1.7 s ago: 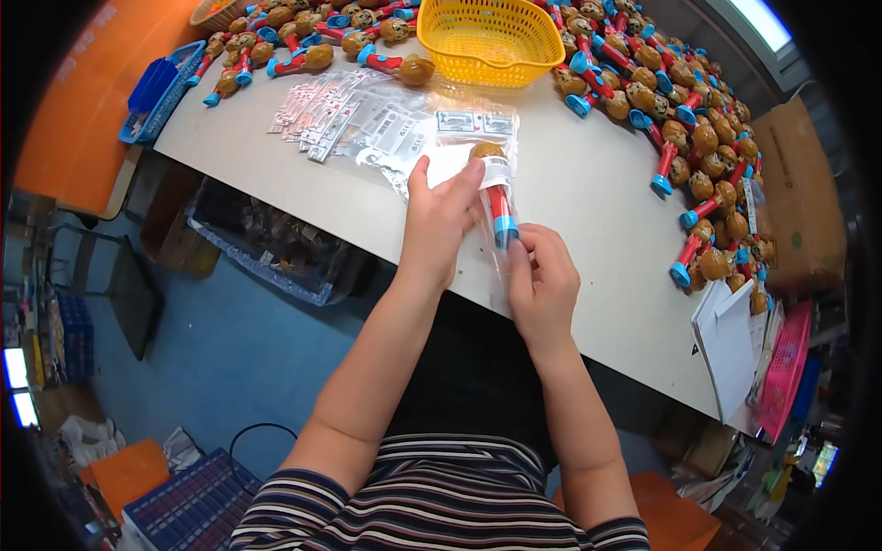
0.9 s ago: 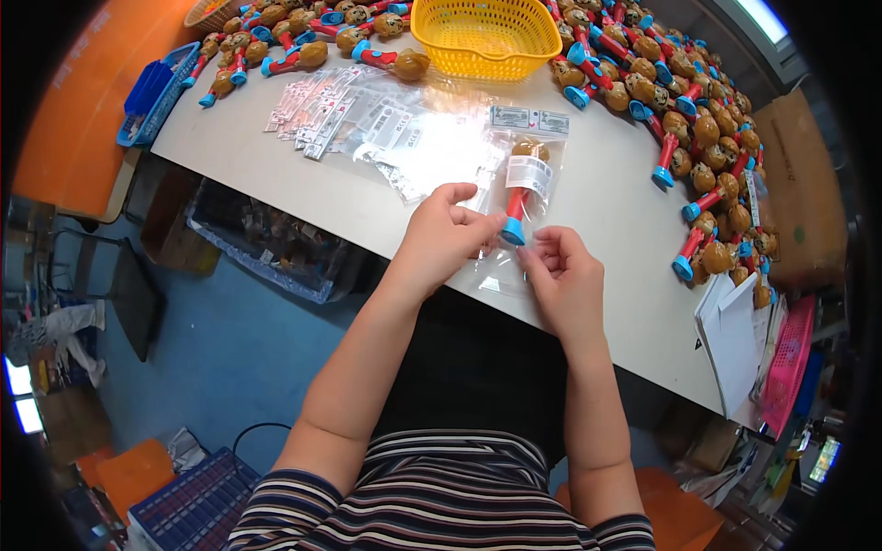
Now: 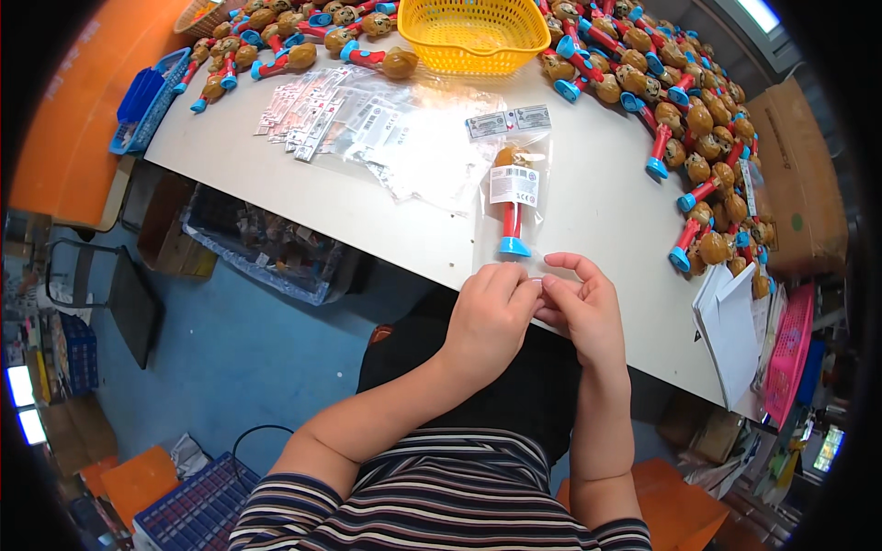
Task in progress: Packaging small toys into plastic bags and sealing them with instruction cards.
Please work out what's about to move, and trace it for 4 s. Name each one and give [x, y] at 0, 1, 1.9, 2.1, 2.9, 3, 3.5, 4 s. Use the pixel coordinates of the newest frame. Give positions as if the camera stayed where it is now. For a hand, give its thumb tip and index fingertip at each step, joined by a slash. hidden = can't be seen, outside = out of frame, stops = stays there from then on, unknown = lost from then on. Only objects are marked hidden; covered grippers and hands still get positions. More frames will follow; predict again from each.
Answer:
left hand: [537, 302]/[536, 289] [540, 306]/[538, 291] [537, 303]/[539, 285] [536, 300]/[536, 290] [532, 297]/[529, 290] [533, 295]/[530, 290] [345, 67]/[360, 76] [440, 68]/[441, 51]
right hand: [547, 275]/[544, 261] [548, 274]/[544, 260] [544, 271]/[543, 255] [543, 275]/[542, 261] [540, 276]/[535, 258] [542, 275]/[536, 262] [544, 275]/[548, 260] [554, 286]/[561, 268]

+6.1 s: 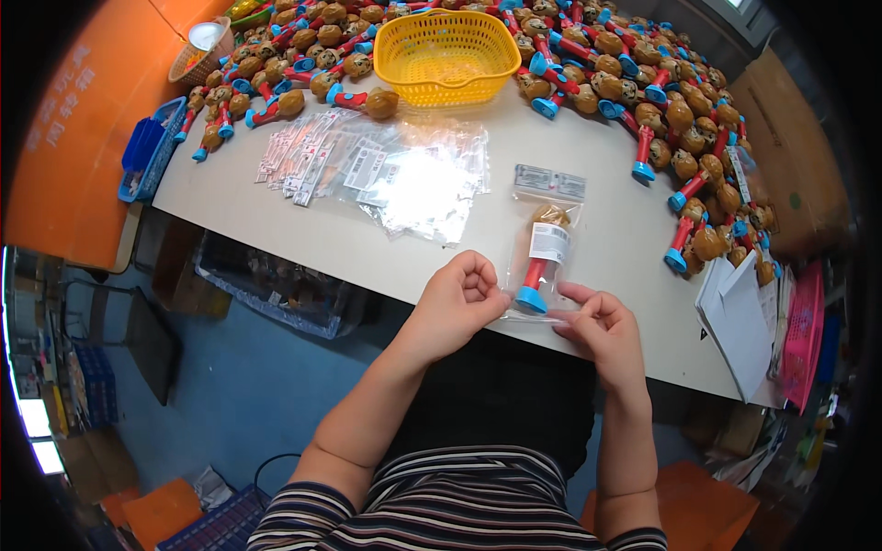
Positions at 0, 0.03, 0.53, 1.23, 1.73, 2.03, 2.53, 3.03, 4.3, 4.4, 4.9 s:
toy with brown head, red body and blue base: [542, 258] [542, 258] [529, 288] [509, 284] [502, 283] [485, 286] [475, 282] [252, 316] hidden hidden hidden
clear plastic bag with printed header and label: [546, 244] [546, 244] [518, 276] [499, 268] [483, 264] [467, 270] [461, 266] [247, 312] hidden hidden hidden
left hand: [509, 295]/[493, 283] [511, 296]/[497, 283] [504, 245]/[497, 227] [437, 227]/[488, 224] [439, 249]/[461, 220] [450, 232]/[455, 223] [379, 245]/[452, 212] [212, 305]/[220, 271] [485, 244]/[456, 191] [486, 247]/[459, 193] [471, 228]/[469, 219]
right hand: [573, 310]/[574, 311] [574, 310]/[576, 307] [557, 331]/[563, 299] [535, 332]/[548, 307] [519, 331]/[533, 305] [504, 336]/[525, 300] [500, 331]/[500, 306] [545, 330]/[552, 335] [491, 205]/[491, 214] [487, 210]/[487, 225] [505, 195]/[510, 198]

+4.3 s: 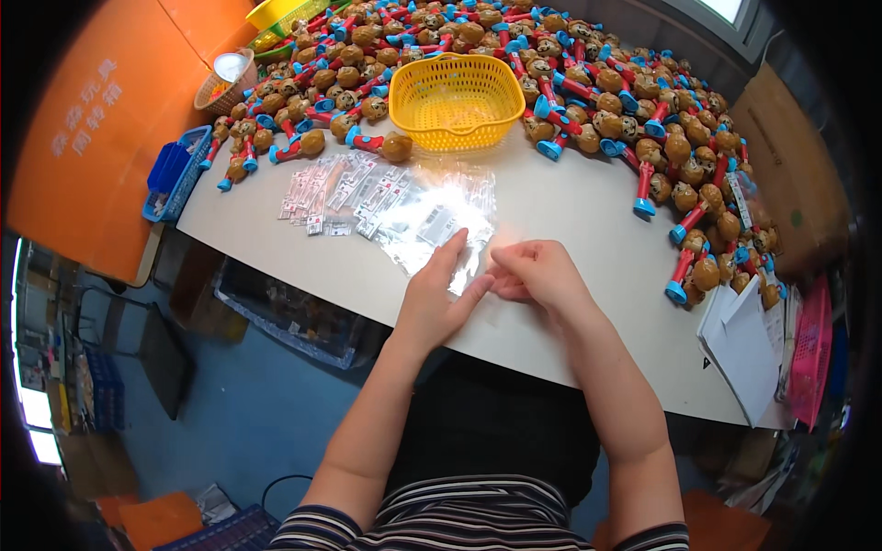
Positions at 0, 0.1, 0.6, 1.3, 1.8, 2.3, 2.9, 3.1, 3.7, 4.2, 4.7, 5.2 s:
toy with brown head, red body and blue base: [646, 176] [646, 176] [646, 176] [646, 176] [646, 176] [597, 203] [558, 295] [546, 297] [519, 298] [508, 275] [504, 259] [493, 255]
clear plastic bag with printed header and label: [438, 231] [442, 236] [438, 238] [439, 256] [446, 251] [446, 251] [454, 243] [451, 249] [460, 255] [495, 251] [496, 248] [489, 250]
left hand: [490, 283]/[464, 233] [492, 286]/[467, 235] [478, 268]/[476, 260] [504, 274]/[494, 253] [465, 277]/[467, 268] [486, 288]/[486, 282] [512, 286]/[509, 280] [512, 284]/[510, 278] [519, 291]/[519, 283] [509, 312]/[507, 305] [510, 323]/[510, 314] [491, 329]/[491, 320]
right hand: [497, 246]/[498, 254] [493, 251]/[494, 265] [510, 236]/[515, 239] [500, 251]/[500, 264] [560, 205]/[565, 217] [625, 227]/[618, 218] [578, 315]/[574, 305] [576, 311]/[560, 309] [527, 329]/[530, 304] [520, 335]/[536, 312] [515, 310]/[538, 285] [499, 304]/[525, 301]

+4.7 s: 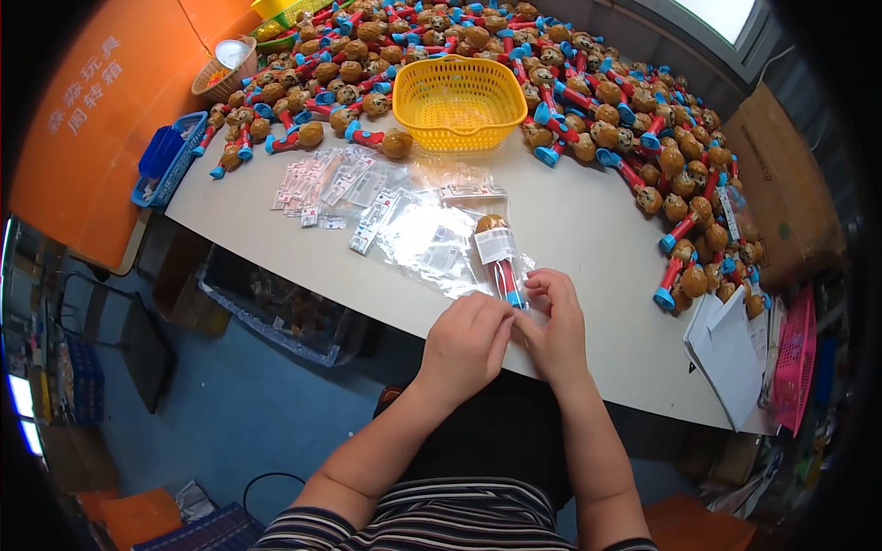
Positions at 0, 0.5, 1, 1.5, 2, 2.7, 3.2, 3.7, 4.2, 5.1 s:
toy with brown head, red body and blue base: [502, 259] [491, 255] [491, 256] [488, 254] [490, 252] [494, 249] [499, 252] [491, 252] [497, 253] [487, 274]
clear plastic bag with printed header and label: [493, 248] [486, 249] [487, 251] [485, 250] [489, 250] [492, 250] [496, 255] [489, 251] [495, 250] [485, 265]
left hand: [506, 322]/[507, 313] [487, 328]/[488, 318] [520, 338]/[519, 328] [516, 340]/[515, 335] [519, 339]/[518, 332] [455, 326]/[454, 330] [445, 100]/[445, 104] [424, 147]/[420, 126] [467, 325]/[481, 314] [467, 325]/[455, 322]
right hand: [510, 310]/[533, 286] [494, 304]/[520, 301] [531, 319]/[529, 325] [529, 317]/[540, 304] [528, 317]/[542, 309] [530, 314]/[557, 318] [532, 317]/[558, 325] [546, 321]/[553, 320] [532, 328]/[526, 318] [519, 307]/[521, 313]

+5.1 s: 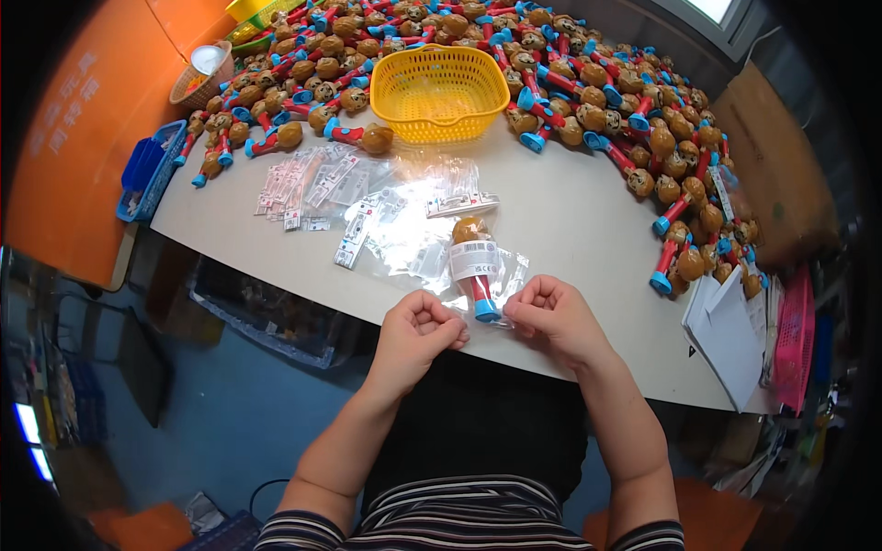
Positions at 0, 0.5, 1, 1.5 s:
toy with brown head, red body and blue base: [477, 269] [479, 267] [485, 269] [285, 323]
clear plastic bag with printed header and label: [474, 259] [478, 259] [486, 259] [278, 320]
left hand: [459, 322]/[447, 320] [461, 321]/[448, 311] [478, 277]/[442, 261] [307, 340]/[257, 319]
right hand: [511, 301]/[514, 307] [506, 299]/[509, 288] [506, 310]/[522, 273] [572, 306]/[572, 290]

